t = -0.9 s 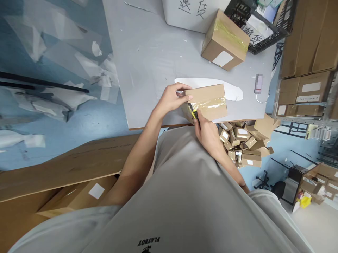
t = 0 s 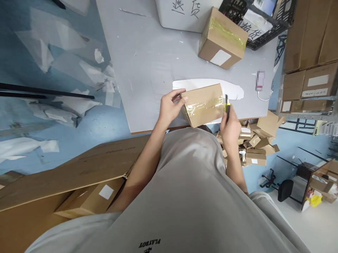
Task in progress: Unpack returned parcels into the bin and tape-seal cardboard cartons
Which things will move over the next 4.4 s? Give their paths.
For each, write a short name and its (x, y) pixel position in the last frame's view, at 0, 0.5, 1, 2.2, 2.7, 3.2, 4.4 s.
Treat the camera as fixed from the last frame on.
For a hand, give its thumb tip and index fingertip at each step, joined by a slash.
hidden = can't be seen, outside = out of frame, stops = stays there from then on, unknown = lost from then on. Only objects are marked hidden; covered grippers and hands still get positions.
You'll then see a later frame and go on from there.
small taped cardboard box: (204, 105) (206, 103) (203, 103) (192, 104) (181, 106) (206, 106) (209, 106)
black and yellow utility knife: (227, 108) (226, 110) (223, 107) (229, 102) hidden hidden (199, 108)
left hand: (190, 96)/(187, 91) (212, 100)/(213, 92) (222, 105)/(222, 101) (185, 97)/(167, 86) (153, 102)/(150, 104) (184, 101)/(182, 101) (195, 116)/(191, 103)
right hand: (224, 115)/(226, 106) (226, 113)/(225, 105) (226, 112)/(222, 103) (226, 105)/(224, 108) unknown

